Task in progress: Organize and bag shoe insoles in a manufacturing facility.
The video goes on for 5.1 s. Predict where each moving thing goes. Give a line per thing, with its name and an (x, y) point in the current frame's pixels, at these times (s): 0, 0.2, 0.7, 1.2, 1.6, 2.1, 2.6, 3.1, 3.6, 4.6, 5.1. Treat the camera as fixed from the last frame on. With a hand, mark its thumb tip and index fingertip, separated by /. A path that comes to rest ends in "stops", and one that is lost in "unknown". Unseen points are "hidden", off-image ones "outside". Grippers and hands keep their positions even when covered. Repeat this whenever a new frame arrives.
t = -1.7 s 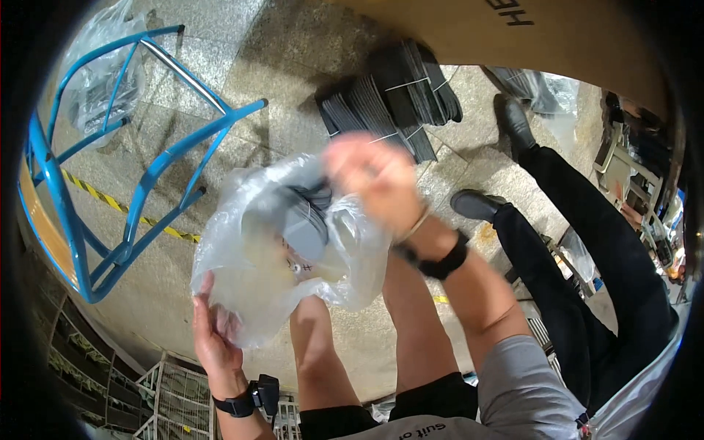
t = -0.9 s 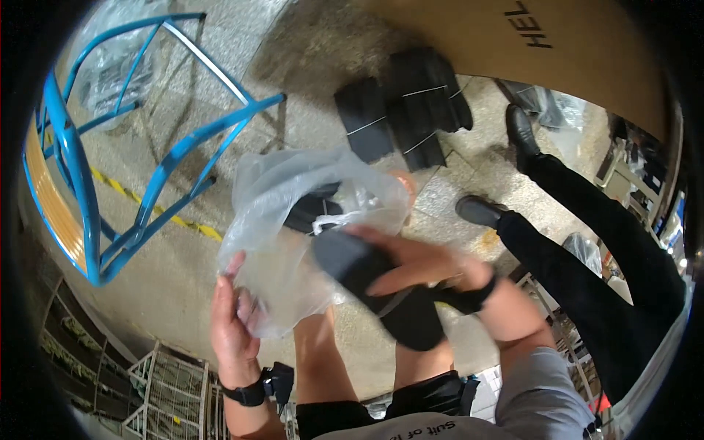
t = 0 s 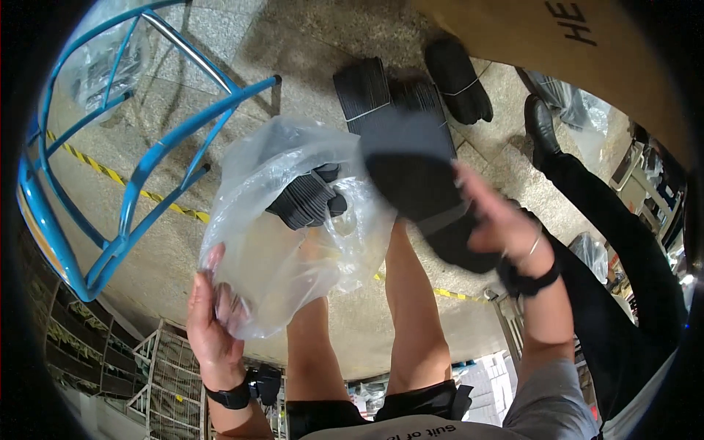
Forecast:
clear plastic bag with handwritten marking: (292, 225) (306, 212) (285, 221) (290, 207) (276, 204) (300, 210) (293, 205) (309, 193) (314, 188) (319, 188) (322, 186)
banded bundle of dark insoles: (429, 192) (340, 253) (319, 224) (319, 224) hidden hidden hidden hidden hidden hidden hidden
banded bundle of dark insoles: (363, 95) (363, 95) (369, 90) (479, 113) (356, 225) (310, 197) (319, 192) stops
loosely banded stack of gray insoles: (420, 101) (420, 101) (420, 101) (432, 123) (406, 197) (423, 123) (423, 123) (423, 123) (422, 116) (413, 126) (433, 116)
single gray insole: hidden hidden hidden hidden hidden (372, 175) (368, 179) (444, 146) (442, 137) (442, 107) (444, 95)
left hand: (194, 273)/(221, 249) (192, 272)/(218, 249) (166, 294)/(187, 269) (206, 279)/(213, 243) (193, 250)/(210, 234) (209, 277)/(208, 241) (177, 251)/(181, 221) (163, 252)/(165, 230) (174, 247)/(175, 228) (185, 251)/(188, 233) (191, 248)/(194, 230)
right hand: (466, 233)/(445, 162) (368, 296)/(366, 220) (357, 124)/(392, 77) (504, 133)/(509, 98) (421, 266)/(391, 190) (287, 219)/(279, 174) (340, 178)/(339, 172) (456, 148)/(459, 131) (431, 141)/(430, 113) (415, 157)/(443, 118) (425, 147)/(465, 110)

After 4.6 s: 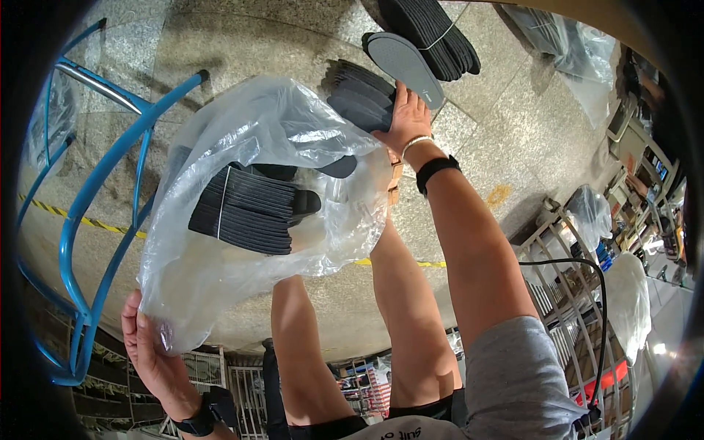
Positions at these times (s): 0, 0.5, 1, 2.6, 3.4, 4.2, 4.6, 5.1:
clear plastic bag with handwritten marking: (262, 203) (264, 200) (265, 199) outside stops
loosely banded stack of gray insoles: (365, 99) (390, 82) (354, 100) hidden hidden hidden hidden hidden
single gray insole: (404, 68) (404, 53) hidden hidden hidden hidden hidden hidden
right hand: (380, 133)/(407, 81) (390, 119)/(433, 68) (384, 136)/(383, 88) unknown

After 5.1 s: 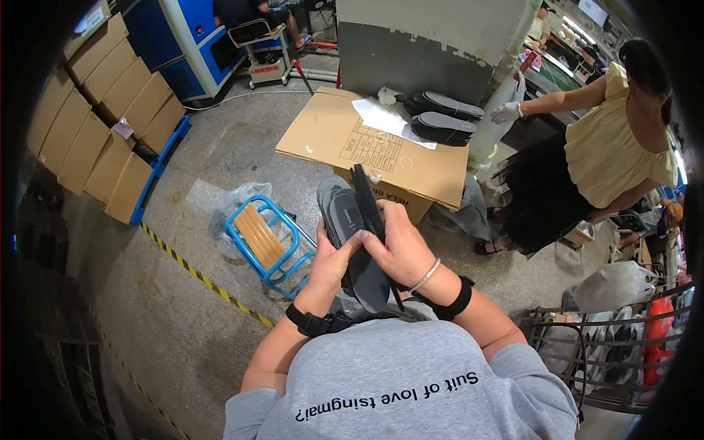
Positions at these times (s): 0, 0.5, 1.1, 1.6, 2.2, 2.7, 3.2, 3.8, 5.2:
loosely banded stack of gray insoles: (356, 240) (355, 246) (363, 247) (313, 241) (338, 230) (348, 219) (351, 252) (343, 237) (353, 270)
left hand: (360, 233)/(333, 215) (355, 247)/(356, 220) (344, 231)/(350, 218) (303, 222)/(344, 212) (303, 228)/(336, 216) (323, 228)/(351, 209) (330, 264)/(350, 243) (341, 249)/(355, 229) (354, 288)/(350, 224)
right hand: (369, 235)/(380, 207) (395, 248)/(371, 240) (413, 248)/(392, 240) (434, 199)/(423, 186) (385, 203)/(366, 197) (375, 199)/(370, 193) (391, 179)/(378, 180) (390, 199)/(376, 202) (406, 206)/(402, 201)

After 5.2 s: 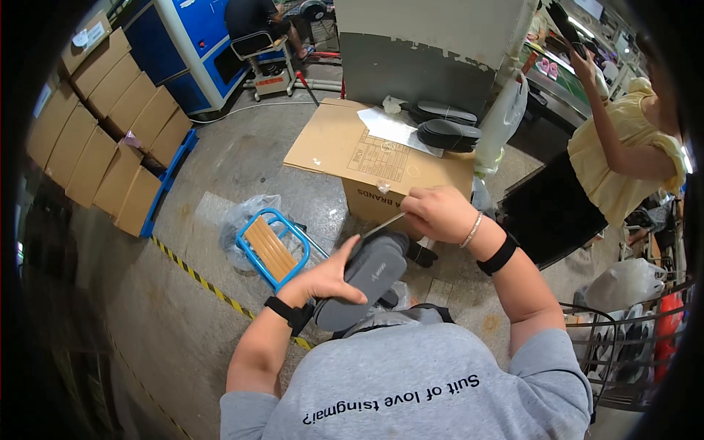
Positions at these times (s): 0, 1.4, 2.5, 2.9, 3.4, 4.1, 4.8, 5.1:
clear plastic bag with handwritten marking: (396, 297) (396, 297) (363, 295) (364, 304) (363, 278) (366, 291) (398, 259) (435, 269)
banded bundle of dark insoles: (366, 292) (366, 292) (366, 292) (366, 292) (366, 292) (366, 292) (400, 267) (430, 276)
loosely banded stack of gray insoles: (363, 280) (406, 296) (375, 294) (384, 290) (384, 290) (384, 290) (374, 284) (393, 277)
banded bundle of black insoles: (420, 254) (420, 254) (420, 254) (421, 253) (364, 308) (355, 302) (419, 286) (443, 301)
left hand: (364, 299)/(358, 236) (397, 286)/(395, 276) (324, 317)/(326, 317) (334, 316)/(321, 318) (339, 304)/(335, 303) (327, 322)/(320, 320) (348, 292)/(347, 293) (377, 272)/(374, 272)
right hand: (412, 216)/(408, 211) (404, 280)/(407, 265) (378, 284)/(378, 274) (421, 265)/(432, 248) (370, 305)/(369, 295) (410, 303)/(409, 301) (445, 291)/(439, 283) (477, 290)/(469, 287)

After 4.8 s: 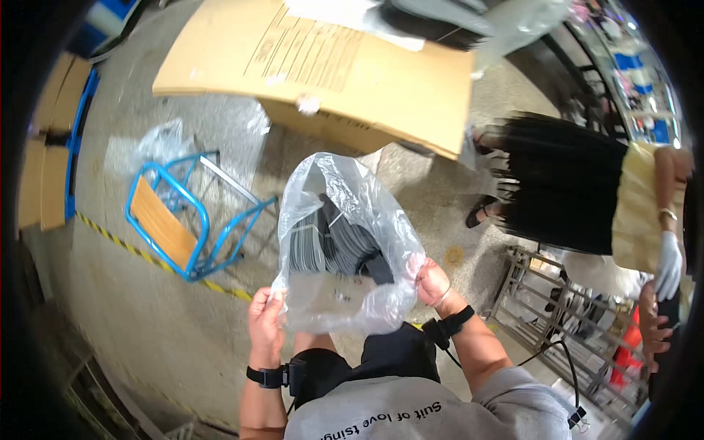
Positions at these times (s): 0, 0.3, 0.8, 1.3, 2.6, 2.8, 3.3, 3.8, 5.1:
clear plastic bag with handwritten marking: (343, 247) (391, 268) (430, 287) (481, 252) (547, 208) (547, 219) (543, 219) (537, 217) (537, 217)
banded bundle of dark insoles: (347, 242) (399, 279) hidden hidden hidden hidden hidden hidden hidden
loosely banded stack of gray insoles: (310, 244) (337, 245) hidden hidden hidden hidden hidden hidden hidden
banded bundle of black insoles: (377, 267) (416, 308) hidden hidden hidden hidden hidden hidden hidden
clear bag of insoles with white label: (470, 148) (470, 148) (470, 148) (470, 148) (470, 148) (470, 148) (470, 148) (470, 148) (450, 120)
left hand: (270, 294)/(270, 295) (309, 288)/(303, 287) (414, 342)/(416, 341) (494, 297)/(493, 289) (530, 214)/(520, 211) (528, 211)/(516, 212) (542, 214)/(528, 219) (496, 228)/(489, 232) (432, 149)/(429, 154)
right hand: (413, 263)/(406, 253) (464, 286)/(453, 275) (403, 353)/(432, 317) (473, 299)/(470, 289) (560, 215)/(556, 218) (559, 230)/(556, 235) (545, 233)/(548, 238) (501, 208)/(497, 210) (483, 214)/(479, 213)

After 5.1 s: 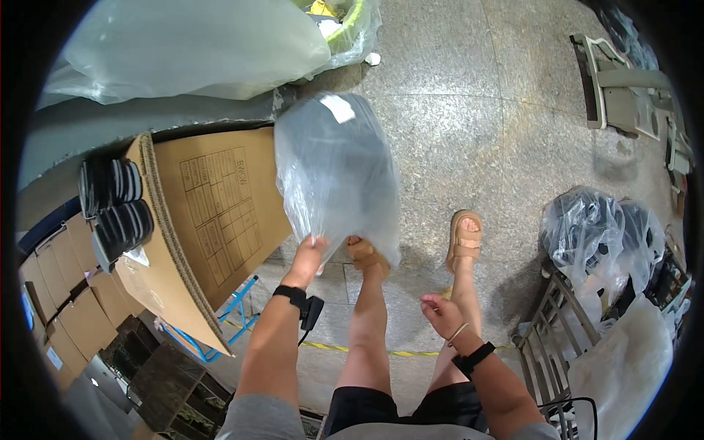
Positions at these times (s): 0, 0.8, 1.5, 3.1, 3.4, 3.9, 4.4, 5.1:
clear bag of insoles with white label: (336, 176) (325, 198) (332, 195) hidden hidden hidden hidden hidden
banded gray insoles with white logo: hidden hidden hidden hidden hidden (341, 291) (365, 376) hidden
left hand: (321, 239)/(324, 242) (283, 278)/(283, 282) (294, 282)/(294, 288) unknown
right hand: (422, 308)/(421, 301) (455, 339)/(461, 325) (453, 331)/(463, 315) (509, 350)/(511, 323) (592, 369)/(585, 336) (355, 311)/(331, 268) (402, 426)/(383, 345) unknown

